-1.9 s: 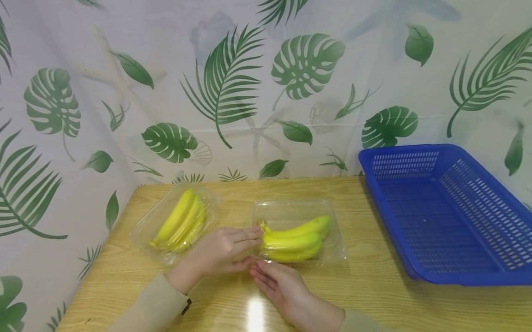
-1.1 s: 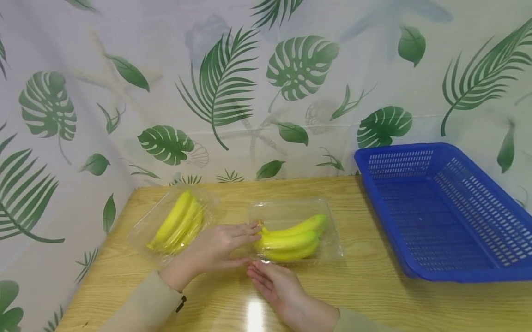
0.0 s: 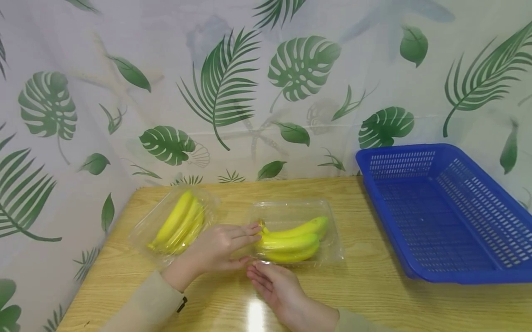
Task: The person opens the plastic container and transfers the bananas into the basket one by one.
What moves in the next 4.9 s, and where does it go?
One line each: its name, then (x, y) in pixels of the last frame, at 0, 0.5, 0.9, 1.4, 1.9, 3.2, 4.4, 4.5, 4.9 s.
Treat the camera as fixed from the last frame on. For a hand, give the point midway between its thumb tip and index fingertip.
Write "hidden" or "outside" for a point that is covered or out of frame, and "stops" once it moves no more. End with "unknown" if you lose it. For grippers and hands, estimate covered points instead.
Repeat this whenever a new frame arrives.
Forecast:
clear plastic clamshell container: (296, 231) (297, 231) (297, 230) (297, 229) (295, 226) (297, 225) (296, 221) stops
left hand: (265, 241) (265, 239) (265, 236) (264, 228) (262, 215) (262, 190) (264, 175) stops

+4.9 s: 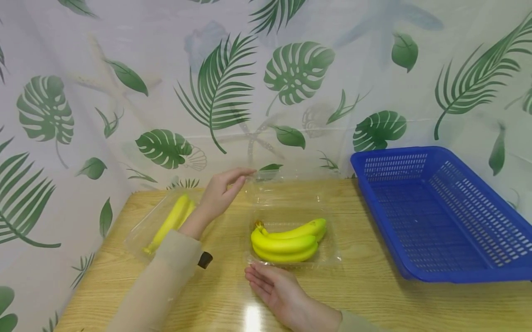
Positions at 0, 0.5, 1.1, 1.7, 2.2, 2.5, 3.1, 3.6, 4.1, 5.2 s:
right hand: (261, 256) (261, 256) (259, 260) (266, 246) (275, 236) (281, 230) (291, 218) (292, 213) (290, 216) (290, 230)

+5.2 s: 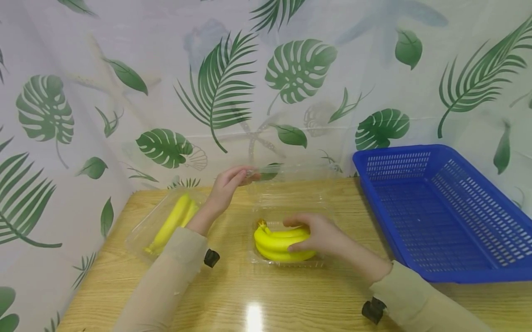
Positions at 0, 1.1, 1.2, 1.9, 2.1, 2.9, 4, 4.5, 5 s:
bunch of yellow bananas: (288, 243) (289, 242) (289, 242) (289, 241) (288, 241) (286, 239) (298, 230) (309, 218) (329, 211)

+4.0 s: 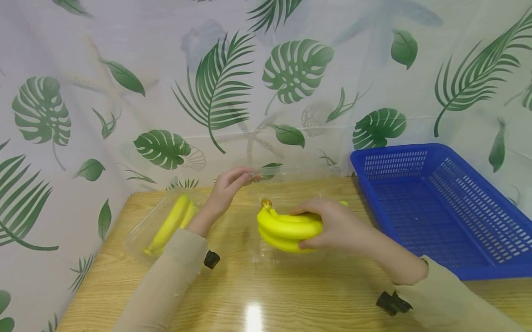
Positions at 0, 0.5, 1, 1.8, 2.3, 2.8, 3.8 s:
bunch of yellow bananas: (295, 228) (306, 216) (326, 209) (364, 199) (393, 184) (409, 173) (425, 175)
left hand: (264, 173) (263, 173) (263, 174) (262, 175) (262, 176) (263, 179) (262, 188)
right hand: (299, 225) (310, 215) (326, 207) (361, 198) (389, 182) (405, 170) (418, 165)

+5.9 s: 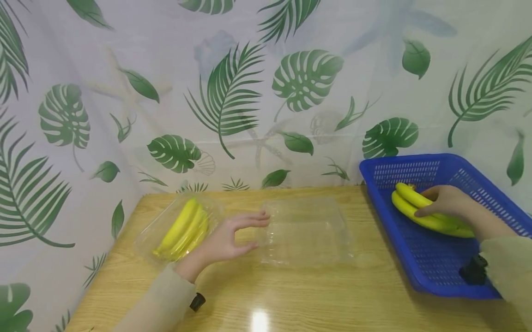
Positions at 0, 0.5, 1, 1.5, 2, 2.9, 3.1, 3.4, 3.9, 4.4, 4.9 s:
clear plastic clamshell container: (304, 233) (303, 230) (302, 225) (303, 218) (300, 214) (301, 210) stops
left hand: (273, 229) (272, 232) (273, 230) (273, 221) (273, 214) (275, 203) (272, 202) (264, 201) (250, 199) (233, 198) (217, 198)

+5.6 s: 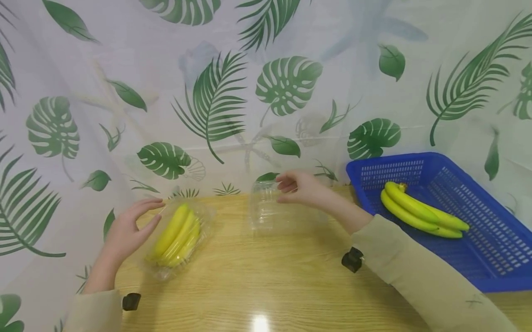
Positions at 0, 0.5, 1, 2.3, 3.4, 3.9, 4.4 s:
clear plastic clamshell container with bananas: (173, 237) (173, 237) (173, 237) (173, 236) (175, 245) (181, 248) (187, 253)
left hand: (181, 207) (164, 215) (158, 222) (163, 232) (166, 238) (170, 242) (176, 244)
right hand: (284, 188) (263, 194) (250, 201) (227, 213) (226, 223) (232, 230) (240, 236)

